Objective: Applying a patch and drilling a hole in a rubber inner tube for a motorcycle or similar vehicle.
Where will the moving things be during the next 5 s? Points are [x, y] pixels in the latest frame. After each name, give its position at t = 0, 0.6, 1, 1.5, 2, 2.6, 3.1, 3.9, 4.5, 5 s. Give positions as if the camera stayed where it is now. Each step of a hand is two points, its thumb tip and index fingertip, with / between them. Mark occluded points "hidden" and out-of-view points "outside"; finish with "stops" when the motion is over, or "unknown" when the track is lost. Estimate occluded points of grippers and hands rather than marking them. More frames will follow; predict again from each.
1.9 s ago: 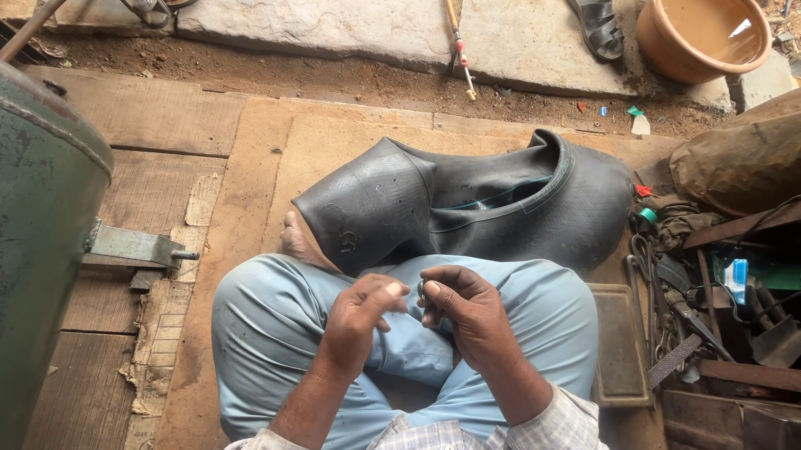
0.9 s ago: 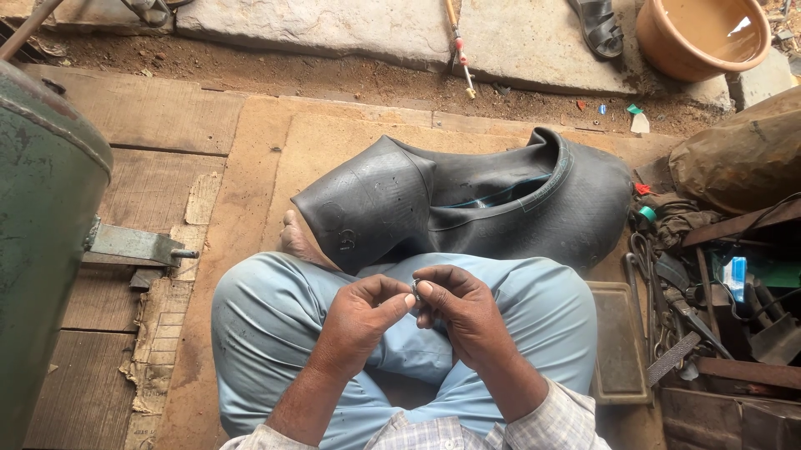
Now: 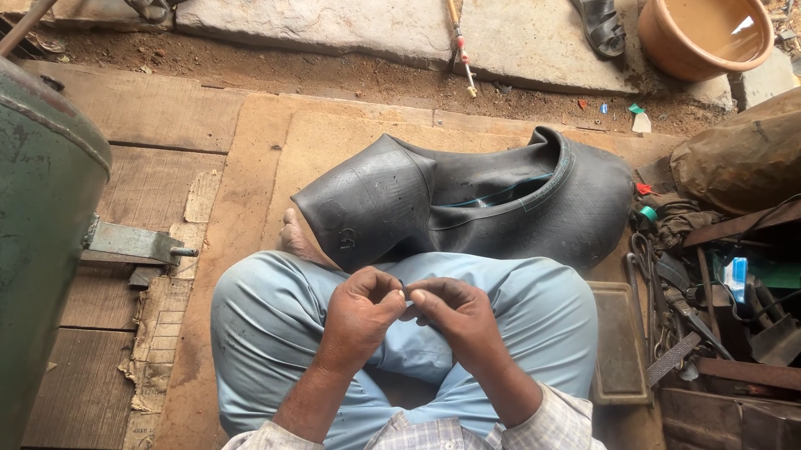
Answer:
left hand: [403, 295]/[402, 295] [403, 304]/[402, 304] [388, 310]/[388, 308] [399, 310]/[397, 309] [392, 299]/[397, 285] [399, 296]/[396, 270] [401, 297]/[407, 293] [393, 292]/[393, 299] [390, 284]/[378, 261] [395, 288]/[381, 260]
right hand: [421, 295]/[409, 291] [437, 273]/[432, 271] [552, 171]/[545, 153] [436, 292]/[422, 282] [432, 300]/[430, 282] [431, 295]/[421, 287] [422, 298]/[419, 277] [414, 296]/[420, 274] [411, 297]/[403, 293] [430, 275]/[423, 277]

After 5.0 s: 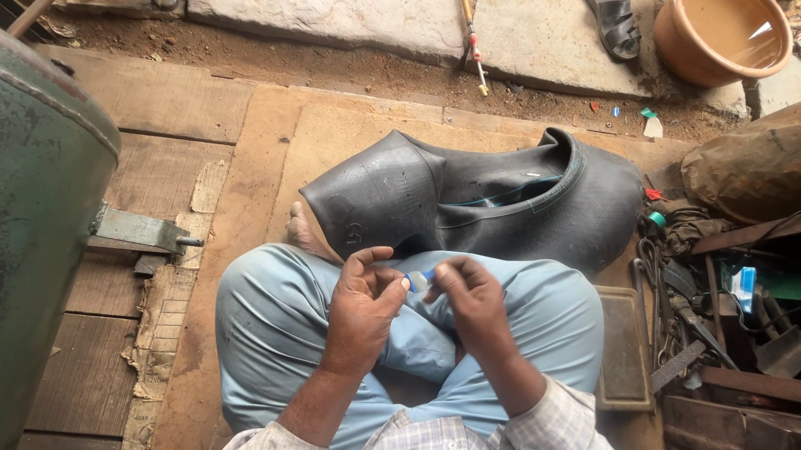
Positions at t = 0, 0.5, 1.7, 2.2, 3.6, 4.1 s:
black rubber inner tube: [489, 202] [489, 202] [449, 181] [425, 143] [399, 135] [421, 173]
small round repair patch: [414, 281] [415, 291] [406, 197] [371, 138] [375, 137] [387, 182]
blue backing film piece: [429, 274] [492, 93] stops
blue backing film piece: [405, 279] [409, 291] [421, 201] [388, 149] [396, 149] [409, 186]
left hand: [405, 283]/[392, 255] [409, 294]/[402, 275] [320, 192]/[335, 191] [328, 196]/[346, 193] [326, 188]/[296, 185] [324, 202]/[341, 193]
right hand: [441, 272]/[433, 273] [656, 158]/[692, 117] [414, 204]/[417, 199] [376, 143]/[382, 140] [380, 142]/[383, 141] [397, 185]/[398, 184]

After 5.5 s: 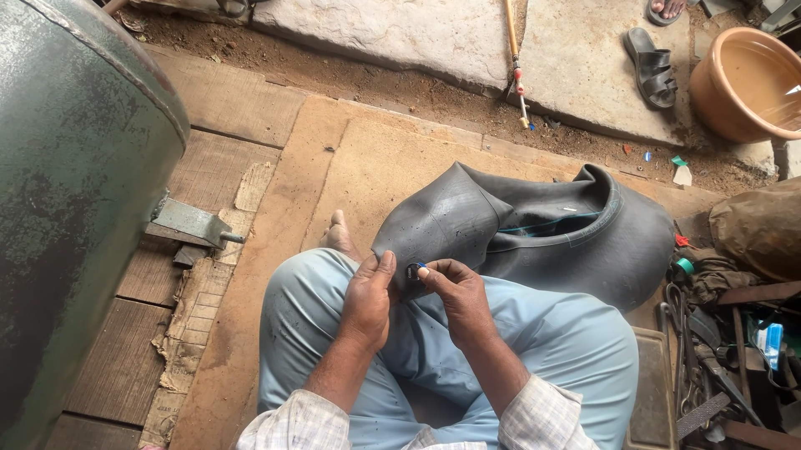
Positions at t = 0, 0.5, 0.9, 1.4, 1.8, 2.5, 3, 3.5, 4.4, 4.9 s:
black rubber inner tube: [523, 231] [524, 229] [527, 230] [528, 236] [527, 229] [586, 116] [585, 100] [570, 124] [521, 170] [526, 162]
small round repair patch: [414, 271] [416, 266] [415, 269] hidden hidden hidden [561, 76] [495, 173] [477, 219] [477, 219]
blue backing film piece: [421, 266] [418, 263] [454, 260] [336, 84] stops
left hand: [386, 252]/[405, 255] [407, 270]/[411, 251] [408, 271]/[405, 248] [413, 267]/[407, 246] [427, 164]/[430, 159] [499, 35]/[503, 49] [533, 85]/[540, 89] [471, 167]/[471, 178] [416, 208]/[411, 216] [434, 201]/[428, 208]
right hand: [423, 271]/[421, 271] [421, 269]/[420, 269] [457, 262]/[458, 261] [629, 262]/[646, 269] [605, 282]/[622, 303] [740, 158]/[737, 157] [522, 200]/[586, 139] [605, 221]/[571, 188] [719, 304]/[722, 303] [712, 297]/[708, 290]

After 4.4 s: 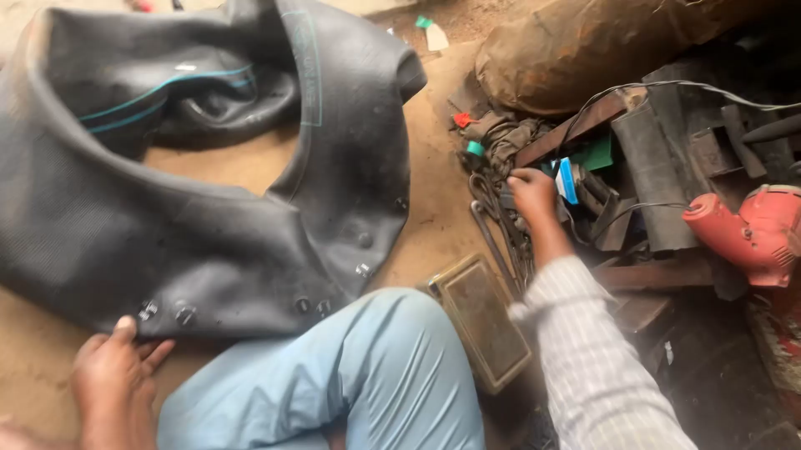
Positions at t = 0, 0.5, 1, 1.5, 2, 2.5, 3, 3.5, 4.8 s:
black rubber inner tube: [219, 188] [210, 181] [247, 178] [246, 190] [244, 175] stops
metal tire lever: [497, 250] [497, 250] [497, 250] [497, 250] [497, 250] [497, 250] [523, 222] [500, 117] [122, 307]
left hand: [127, 317]/[132, 328] [138, 300]/[143, 308] [197, 309]/[197, 330] [221, 316]/[178, 289] [218, 301]/[159, 267] [218, 303]/[160, 275] [233, 314]/[170, 290] [227, 314]/[157, 299] [226, 303]/[158, 287]
right hand: [512, 180]/[514, 174] [480, 228]/[476, 217] [221, 311]/[193, 285] [239, 313]/[231, 287] [559, 443]/[561, 420] [538, 300]/[538, 296] [504, 246]/[525, 238] [512, 148]/[498, 139] [64, 276]/[103, 309]

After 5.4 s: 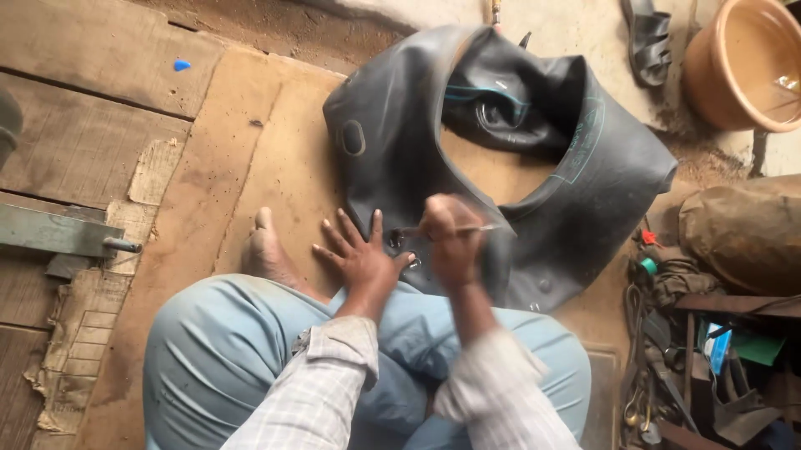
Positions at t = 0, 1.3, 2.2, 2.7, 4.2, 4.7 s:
metal tire lever: [451, 229] [480, 240] [466, 244] [481, 259] [458, 252] [461, 242]
right hand: [448, 200]/[442, 225] [471, 207]/[456, 221] [427, 228]/[420, 233] [426, 222]/[417, 223] [424, 223]/[416, 224] [424, 227]/[416, 231]

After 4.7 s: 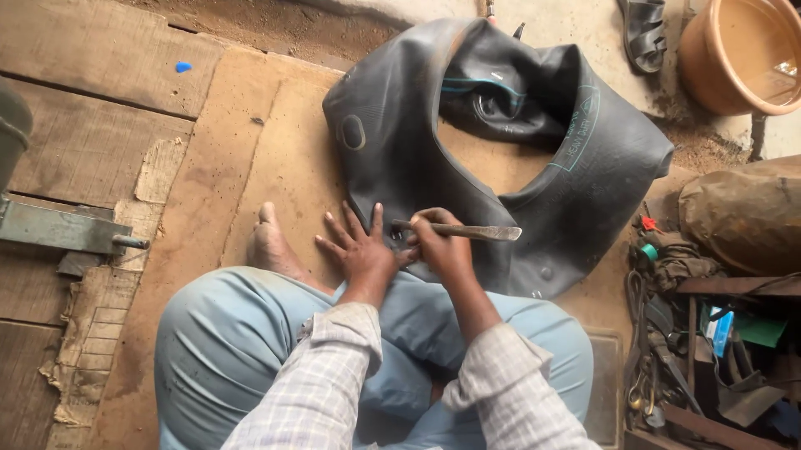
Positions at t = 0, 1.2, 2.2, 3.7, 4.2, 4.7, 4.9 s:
black rubber inner tube: [492, 162] [492, 162] [492, 162] [492, 162] [489, 174] [548, 169] [623, 90]
metal tire lever: [456, 230] [475, 241] [474, 255] [440, 263] [682, 405] [620, 428] [656, 435]
left hand: [419, 256]/[378, 202] [415, 255]/[376, 202] [415, 260]/[375, 207] [411, 248]/[380, 203] [396, 218]/[367, 216] [528, 88]/[522, 74] outside
right hand: [419, 217]/[413, 222] [434, 218]/[422, 215] [434, 236]/[420, 234] [421, 243]/[415, 239] [639, 395]/[646, 407] [608, 449]/[617, 447] [639, 433]/[672, 420]

